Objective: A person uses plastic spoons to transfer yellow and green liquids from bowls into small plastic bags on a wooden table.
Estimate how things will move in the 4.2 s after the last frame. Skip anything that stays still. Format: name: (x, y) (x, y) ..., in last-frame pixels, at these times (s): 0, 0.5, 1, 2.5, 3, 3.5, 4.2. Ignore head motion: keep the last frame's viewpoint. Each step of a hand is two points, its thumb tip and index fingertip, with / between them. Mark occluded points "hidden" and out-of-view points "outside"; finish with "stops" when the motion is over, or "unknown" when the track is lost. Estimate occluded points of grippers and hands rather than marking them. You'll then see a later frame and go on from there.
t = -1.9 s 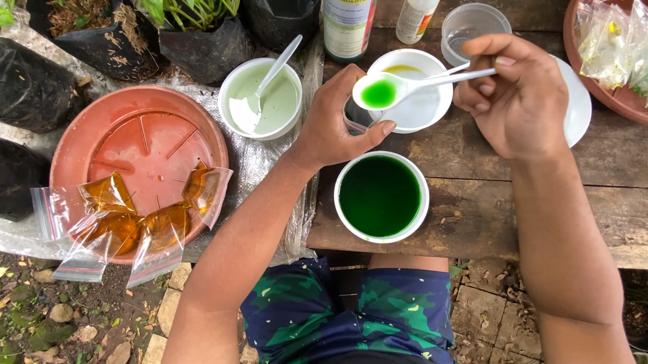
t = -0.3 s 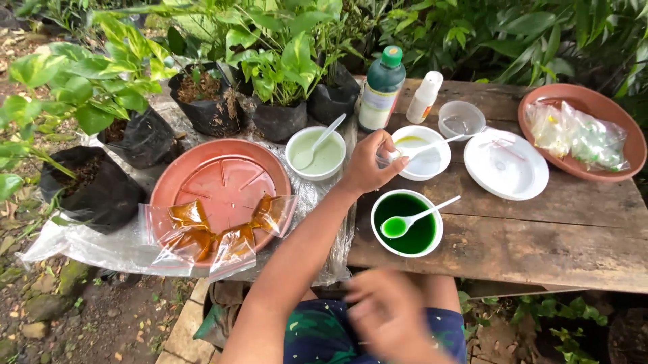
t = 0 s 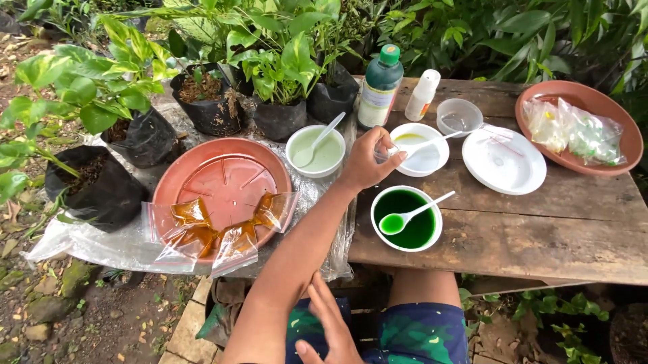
right hand: (297, 339)/(307, 282) (306, 314)/(298, 283) (303, 317)/(285, 301) (288, 357)/(282, 333) unknown

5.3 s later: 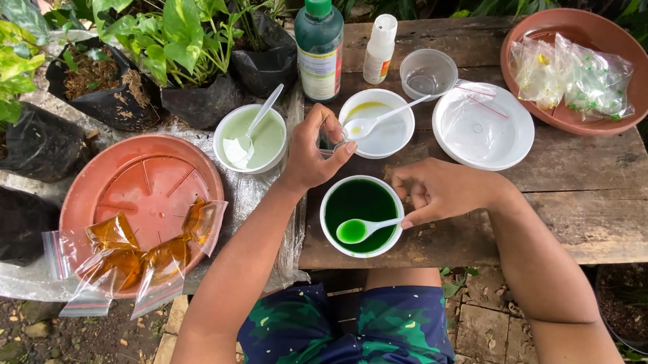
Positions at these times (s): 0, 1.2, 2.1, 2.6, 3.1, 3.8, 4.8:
white plastic spoon with green stain: (377, 225) (372, 182) (379, 183) (383, 186) (384, 185) (391, 182) (381, 123)
left hand: (355, 142)/(334, 135) (355, 143)/(333, 134) (356, 144)/(334, 134) (355, 142)/(335, 134) (355, 141)/(335, 134) (357, 146)/(336, 137) (368, 156)/(345, 139)
right hand: (399, 227)/(402, 202) (392, 143)/(379, 160) (396, 141)/(386, 156) (394, 142)/(386, 160) (396, 140)/(388, 158) (405, 134)/(396, 149) (439, 114)/(417, 113)

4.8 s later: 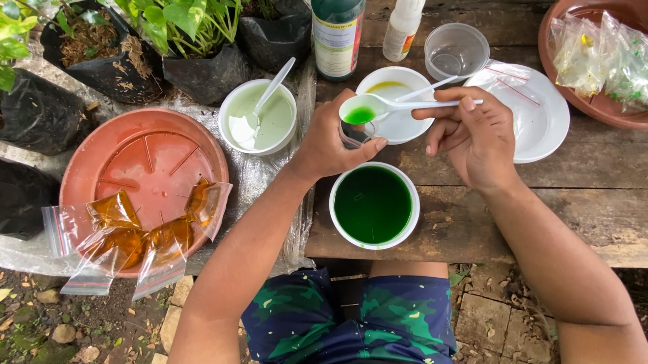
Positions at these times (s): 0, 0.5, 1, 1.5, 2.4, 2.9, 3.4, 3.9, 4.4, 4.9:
white plastic spoon with green stain: (401, 106) (405, 103) (415, 178) (400, 175) (400, 174) (413, 167) (402, 108) (400, 112) (436, 156) (400, 174)
left hand: (386, 142)/(362, 122) (380, 138)/(360, 119) stops
right hand: (468, 98)/(442, 96) (476, 96)/(448, 93) (424, 121)/(414, 151) (415, 125)/(406, 150) (422, 124)/(403, 143) (452, 112)/(427, 129) (469, 96)/(438, 96) (467, 108)/(438, 108) (474, 92)/(459, 118) (417, 126)/(411, 148)

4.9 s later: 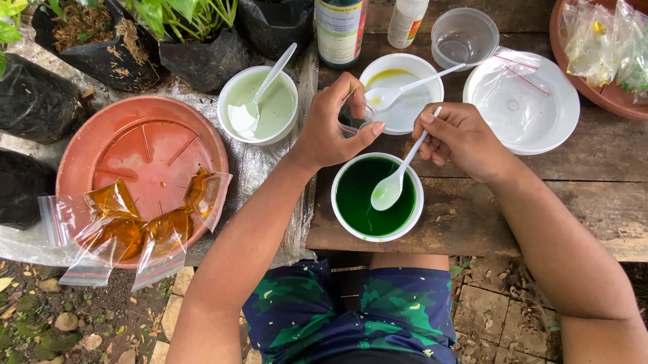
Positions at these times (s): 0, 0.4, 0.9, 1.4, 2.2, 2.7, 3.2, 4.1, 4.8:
white plastic spoon with green stain: (404, 165) (396, 160) (402, 166) (417, 166) (403, 100) (422, 93) (429, 156) (403, 173) (402, 173)
right hand: (422, 115)/(415, 138) (422, 115)/(409, 134) (424, 119)/(408, 137) (441, 112)/(421, 130) (463, 92)/(433, 92) (486, 72)/(456, 84) (456, 91)/(435, 124) (411, 124)/(402, 156) (409, 124)/(402, 154)

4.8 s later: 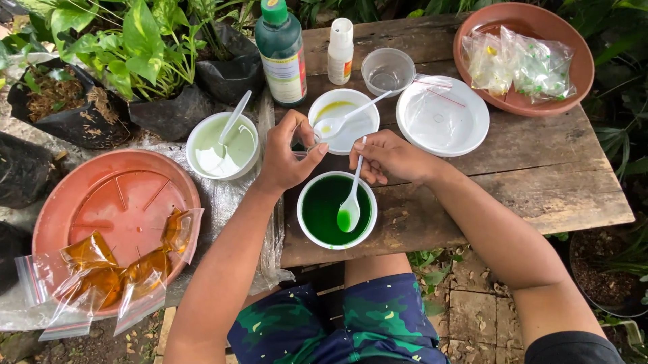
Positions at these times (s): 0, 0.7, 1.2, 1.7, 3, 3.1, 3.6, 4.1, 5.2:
white plastic spoon with green stain: (355, 186) (354, 189) (355, 187) (355, 188) (357, 126) (352, 122) (345, 125) (382, 173) (352, 183)
right hand: (353, 144)/(352, 169) (351, 147)/(352, 172) (353, 144)/(353, 171) (355, 144)/(352, 169) (405, 104)/(383, 111) (402, 105)/(379, 110) (395, 113)/(370, 117) (391, 114)/(386, 139) (362, 138)/(357, 161)

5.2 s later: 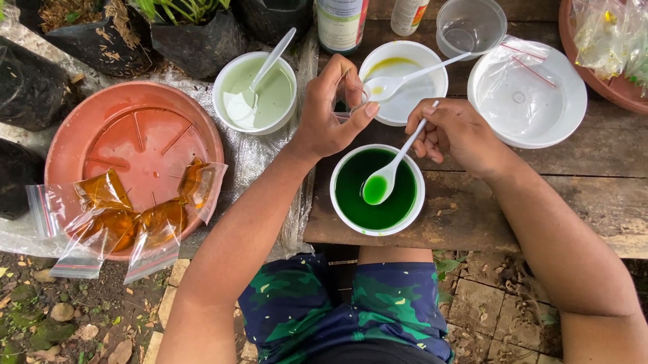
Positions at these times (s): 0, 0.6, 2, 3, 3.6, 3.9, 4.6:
white plastic spoon with green stain: (398, 160) (407, 164) (406, 84) (414, 155) (398, 146) (401, 156) (409, 170)
left hand: (376, 103)/(356, 92) (377, 105)/(356, 92) (386, 114)/(366, 92) (376, 128)/(355, 92) (388, 117)/(355, 92) stops
right hand: (422, 108)/(409, 134) (428, 109)/(415, 138) (477, 83)/(440, 79) (431, 98)/(423, 126) (426, 98)/(411, 120) (420, 106)/(407, 127) (414, 118)/(405, 144)

